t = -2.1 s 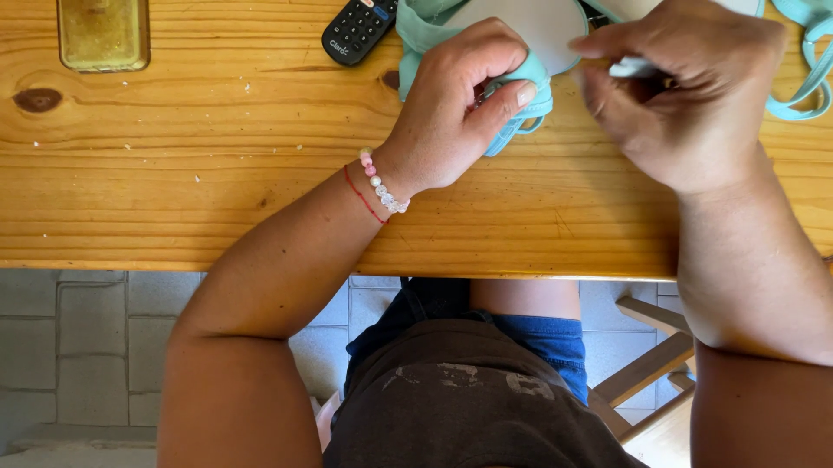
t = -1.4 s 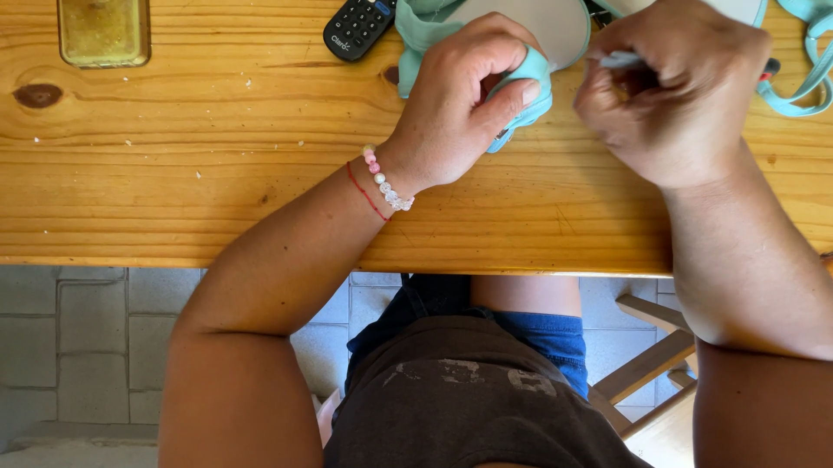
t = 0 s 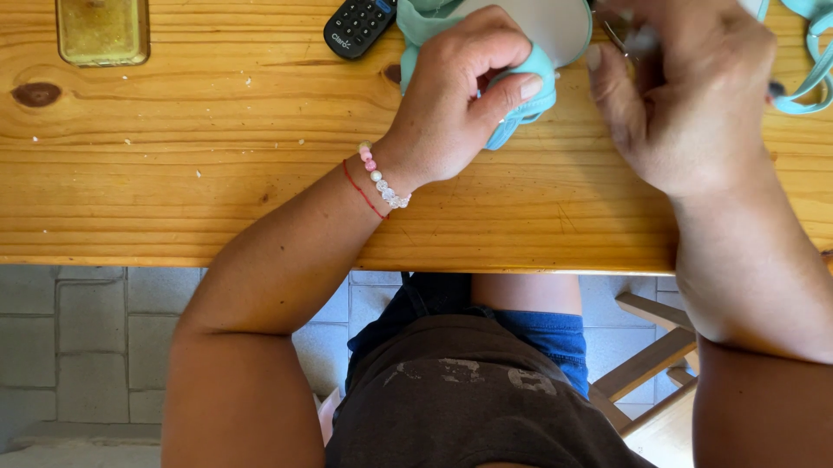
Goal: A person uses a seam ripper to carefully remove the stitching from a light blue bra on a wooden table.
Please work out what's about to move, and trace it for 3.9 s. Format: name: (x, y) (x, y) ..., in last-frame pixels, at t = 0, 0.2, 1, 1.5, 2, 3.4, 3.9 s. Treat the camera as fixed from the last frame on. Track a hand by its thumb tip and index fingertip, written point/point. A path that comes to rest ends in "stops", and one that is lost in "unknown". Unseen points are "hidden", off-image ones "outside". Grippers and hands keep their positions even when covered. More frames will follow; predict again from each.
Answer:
red and black handled scissors: (696, 62) (695, 69) (689, 102) (687, 102) (684, 102) (678, 74) (690, 65)
right hand: (589, 51)/(627, 25) (616, 39)/outside (546, 68)/(564, 85) (541, 69)/(561, 85) (539, 70)/(559, 82) (578, 81)/(568, 76) (550, 93)/(565, 43)

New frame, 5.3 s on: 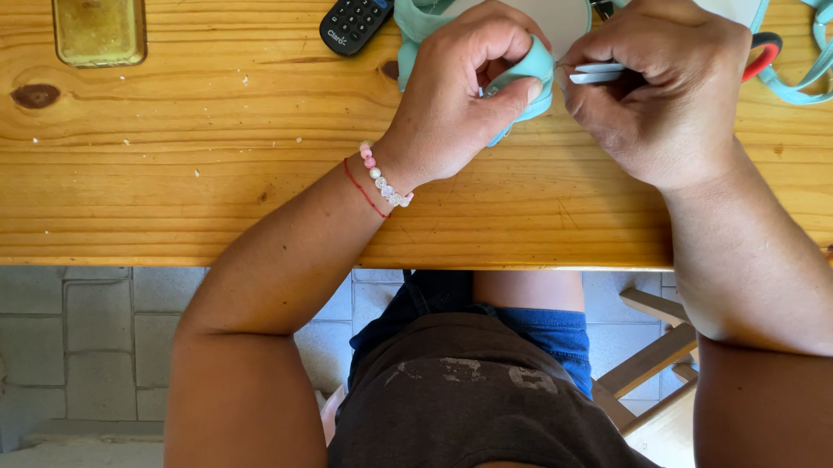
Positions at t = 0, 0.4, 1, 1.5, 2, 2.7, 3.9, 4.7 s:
red and black handled scissors: (683, 68) (716, 67) (702, 88) (697, 85) (692, 91) (682, 83) (687, 71) (693, 95)
left hand: (531, 83)/(522, 84) (541, 78)/(521, 80) (540, 65)/(525, 72) (533, 69)/(520, 72) (538, 68)/(521, 76) (543, 74)/(534, 83) (544, 79)/(535, 88) (540, 69)/(535, 73)
right hand: (574, 68)/(565, 81) (609, 35)/(624, 53) (557, 57)/(575, 68) (556, 59)/(569, 68) (554, 61)/(566, 69) (549, 61)/(568, 71) (589, 53)/(579, 66) (548, 57)/(565, 68)

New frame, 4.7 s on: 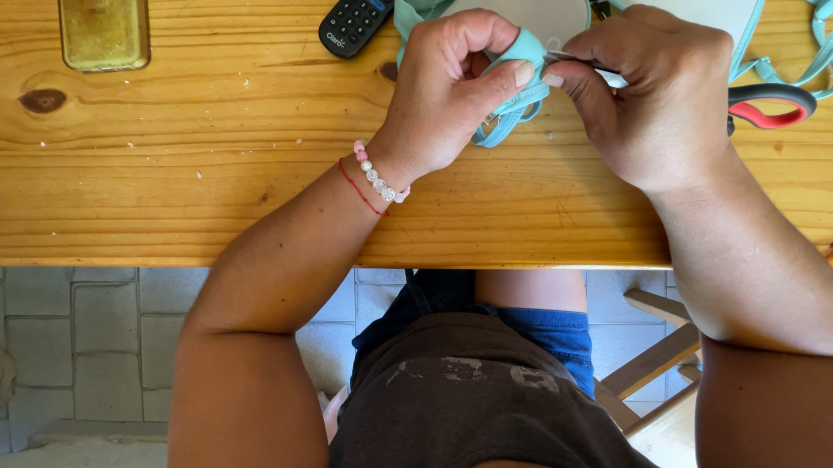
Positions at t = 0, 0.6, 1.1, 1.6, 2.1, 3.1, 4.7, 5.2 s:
light blue bra: (547, 26) (546, 25) (545, 26) (547, 28) (544, 30) (533, 28) (539, 41) (533, 48)
red and black handled scissors: (690, 91) (693, 89) (690, 82) (679, 84) (686, 70) hidden hidden (679, 73)
left hand: (536, 67)/(531, 72) (534, 70)/(526, 74) (537, 72)/(530, 77) (544, 69)/(533, 71) (537, 72)/(536, 81) (467, 62)/(487, 58) (454, 52)/(472, 66) (502, 34)/(472, 64)
right hand: (545, 55)/(561, 66) (540, 61)/(559, 68) (541, 62)/(564, 69) (508, 132)/(514, 119) (565, 46)/(561, 55) unknown

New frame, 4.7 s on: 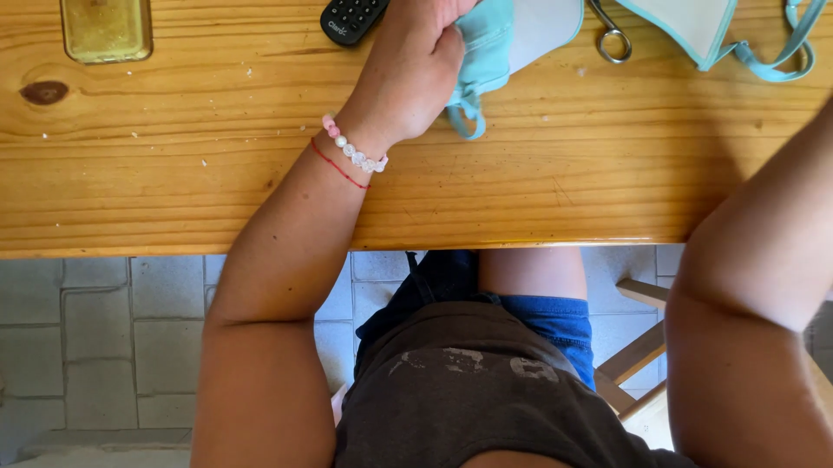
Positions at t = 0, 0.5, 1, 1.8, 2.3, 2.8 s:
light blue bra: (527, 29) (522, 34) (539, 37) (518, 43) (541, 51) (506, 53)
red and black handled scissors: hidden (661, 60) (644, 60) (617, 61) (621, 64) (626, 68)
left hand: (446, 41)/(464, 54) (492, 20)/(465, 50) (464, 23)/(504, 7) (477, 47)/(465, 56) (434, 27)/(463, 19) (452, 27)/(430, 36)

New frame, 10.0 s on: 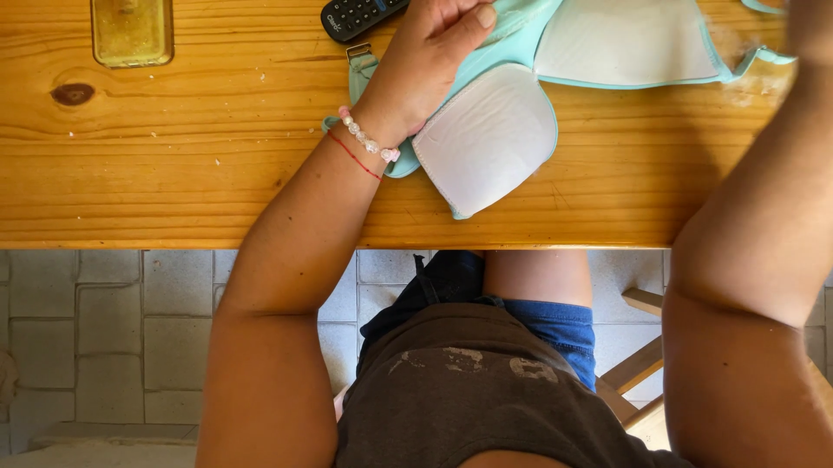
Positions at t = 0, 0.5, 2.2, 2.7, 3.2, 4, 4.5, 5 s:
light blue bra: (531, 68) (528, 69) (519, 63) (507, 59) (521, 66) (521, 66) (501, 73) hidden
red and black handled scissors: (659, 25) (682, 35) hidden (622, 79) (723, 84) (697, 56) (677, 34) (702, 95)
left hand: (493, 7)/(453, 34) (500, 15)/(447, 42) outside/(469, 14) (514, 0)/(479, 39) outside/(457, 32) outside/(463, 33) outside/(475, 21) unknown

